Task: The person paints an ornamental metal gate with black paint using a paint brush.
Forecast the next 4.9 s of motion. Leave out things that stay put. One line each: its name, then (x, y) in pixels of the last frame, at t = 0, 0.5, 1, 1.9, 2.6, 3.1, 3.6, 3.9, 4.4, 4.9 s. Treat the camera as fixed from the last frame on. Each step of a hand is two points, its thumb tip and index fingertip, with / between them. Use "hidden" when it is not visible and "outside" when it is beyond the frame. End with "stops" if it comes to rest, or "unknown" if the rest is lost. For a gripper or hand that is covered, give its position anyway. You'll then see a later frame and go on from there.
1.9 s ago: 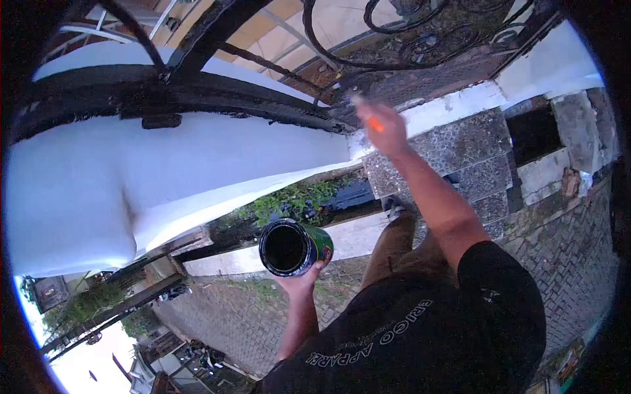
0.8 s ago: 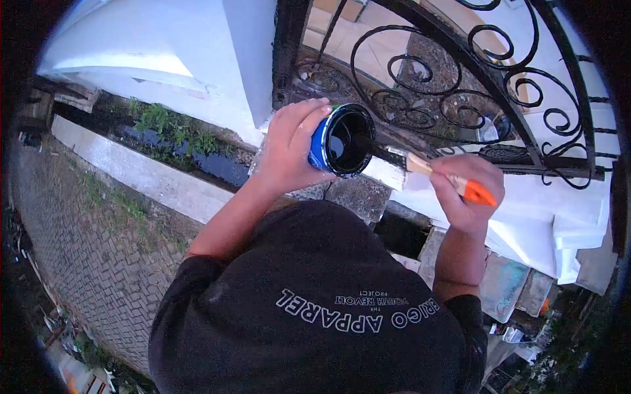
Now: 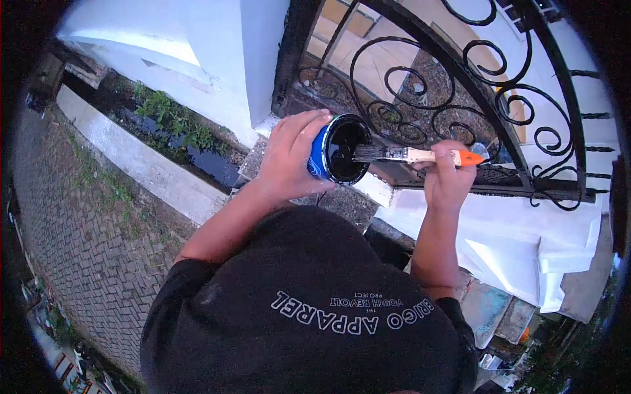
open can of black paint: (340, 150) (302, 103) (232, 86) (197, 86) (197, 102) (184, 109) (178, 117) (174, 123) (180, 123) (184, 120)
paint brush with orange-tipped handle: (416, 156) (375, 140) (340, 86) (326, 72) (291, 85) (302, 84) (296, 74) (301, 80) (306, 77) (305, 76)
left hand: (333, 177)/(330, 117) (299, 139)/(286, 75) (235, 115)/(222, 62) (201, 115)/(188, 65) (205, 127)/(187, 82) (192, 133)/(172, 91) (190, 141)/(166, 101) (190, 149)/(159, 109) (194, 152)/(162, 109) (195, 149)/(166, 102)
right hand: (437, 147)/(436, 145) (402, 142)/(394, 140) (346, 87)/(345, 90) (321, 77)/(323, 72) (287, 96)/(286, 87) (296, 96)/(299, 92) (289, 89)/(289, 82) (297, 92)/(296, 85) (304, 78)/(308, 77) (300, 77)/(305, 73)

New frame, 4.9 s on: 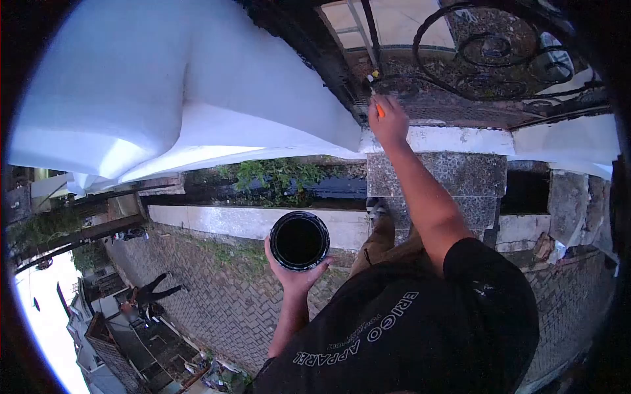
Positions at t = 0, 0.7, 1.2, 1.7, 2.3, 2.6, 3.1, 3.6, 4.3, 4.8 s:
open can of black paint: (300, 240) (299, 236) (322, 244) (388, 224) (420, 214) (391, 219) (370, 207) (361, 225) (297, 213) (303, 215)
paint brush with orange-tipped handle: (376, 99) (378, 113) (386, 97) (469, 133) (488, 241) (447, 227) (472, 178) (447, 127) (414, 103) (411, 106)
left hand: (330, 261)/(269, 233) (328, 258)/(269, 226) (357, 263)/(290, 236) (418, 250)/(352, 207) (416, 233)/(394, 192) (393, 234)/(364, 202) (387, 228)/(334, 194) (402, 251)/(331, 214) (324, 233)/(270, 203) (327, 238)/(275, 204)
right hand: (372, 104)/(373, 96) (374, 115)/(374, 108) (390, 95)/(388, 95) (484, 130)/(475, 129) (484, 236)/(493, 229) (442, 221)/(450, 216) (493, 165)/(492, 160) (462, 125)/(454, 123) (423, 106)/(422, 105) (422, 108)/(421, 106)

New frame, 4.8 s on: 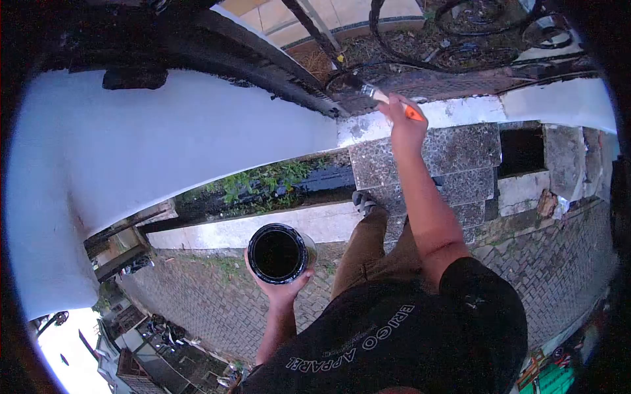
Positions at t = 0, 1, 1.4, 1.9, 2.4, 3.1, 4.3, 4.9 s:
open can of black paint: (280, 253) (288, 249) (290, 248) (298, 242) (289, 243) (277, 248) (308, 259) (295, 251)
paint brush with orange-tipped handle: (383, 98) (371, 100) (410, 85) (397, 94) (366, 99) (371, 101) (359, 98) (346, 107)
left hand: (310, 274)/(249, 245) (318, 270)/(259, 239) (320, 270)/(261, 239) (328, 265)/(267, 230) (317, 267)/(262, 230) (305, 270)/(251, 235) (339, 282)/(275, 249) (323, 275)/(267, 239)
right hand: (396, 98)/(395, 95) (373, 109)/(366, 97) (414, 84)/(414, 81) (397, 97)/(398, 90) (363, 105)/(365, 96) (370, 106)/(370, 100) (360, 101)/(362, 97) (347, 110)/(347, 105)

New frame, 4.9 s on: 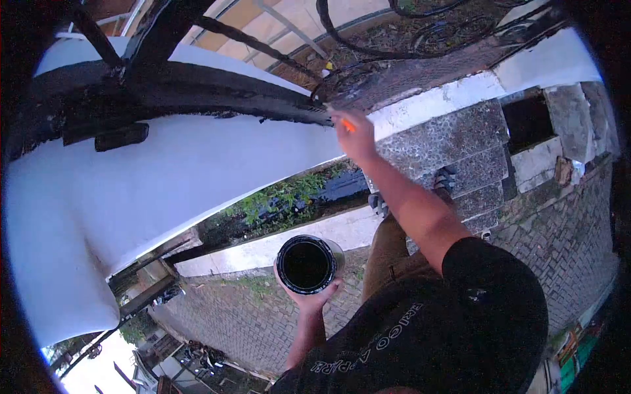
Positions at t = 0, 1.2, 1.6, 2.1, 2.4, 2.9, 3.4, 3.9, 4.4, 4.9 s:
open can of black paint: (308, 264) (417, 252) (477, 266) (513, 283) (506, 284) (441, 276) (376, 299) (354, 290) (348, 287) (305, 283)
paint brush with orange-tipped handle: (335, 115) (559, 176) hidden (577, 299) (600, 239) (527, 181) (438, 364) (476, 269) (494, 159) (361, 107)
left hand: (338, 284)/(280, 256) (443, 271)/(357, 243) (485, 270)/(429, 277) (505, 274)/(494, 311) (504, 277)/(483, 311) (457, 281)/(388, 285) (389, 294)/(324, 312) (379, 291)/(300, 294) (400, 304)/(300, 277) (339, 300)/(275, 276)
right hand: (337, 118)/(336, 113) (598, 164)/(588, 156) unknown

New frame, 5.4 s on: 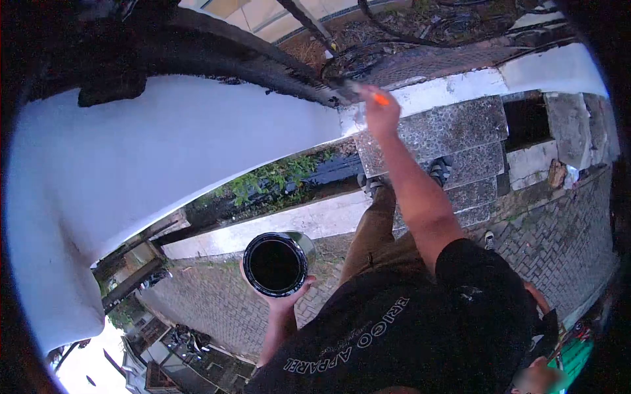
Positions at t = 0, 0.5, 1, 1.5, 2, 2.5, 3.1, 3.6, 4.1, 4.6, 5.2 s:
open can of black paint: (277, 263) (287, 268) (292, 264) (291, 261) (297, 258) (303, 256) (303, 255) (304, 255) (300, 256) (422, 273) (571, 242)
paint brush with orange-tipped handle: (362, 92) (382, 86) (349, 90) (397, 77) (370, 87) (380, 81) (414, 73) (384, 80) (395, 80) (546, 125) hidden
left hand: (307, 283)/(253, 254) (312, 282)/(266, 260) (324, 287)/(267, 256) (322, 284)/(264, 250) (329, 280)/(265, 246) (337, 282)/(268, 242) unknown
right hand: (362, 93)/(364, 88) (378, 85)/(378, 82) (355, 100)/(353, 90) (392, 89)/(393, 77) (372, 89)/(371, 84) (397, 84)/(389, 80) (416, 72)/(414, 69) (381, 102)/(381, 92) (390, 90)/(390, 81) (567, 133)/(557, 125) unknown

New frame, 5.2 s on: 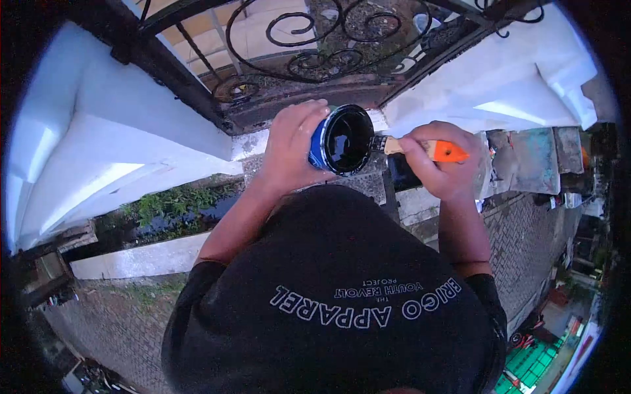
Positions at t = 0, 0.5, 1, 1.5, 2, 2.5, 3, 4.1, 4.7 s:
open can of black paint: (342, 140) (284, 140) (204, 144) (176, 178) (169, 187) (175, 183) hidden (196, 172) (192, 171)
paint brush with orange-tipped handle: (409, 148) (358, 139) (299, 135) (289, 104) (272, 103) (272, 105) (277, 100) (252, 84) (272, 100)
left hand: (336, 166)/(328, 110) (286, 167)/(262, 115) (220, 173)/(180, 126) (194, 204)/(157, 160) (186, 207)/(147, 176) (192, 206)/(156, 170) unknown
right hand: (402, 143)/(413, 139) (367, 127)/(369, 128) (326, 122)/(321, 123) (294, 102)/(295, 101) (272, 103)/(274, 102) (268, 108)/(270, 104) (274, 100)/(276, 96) (250, 92)/(250, 88) (271, 103)/(272, 97)

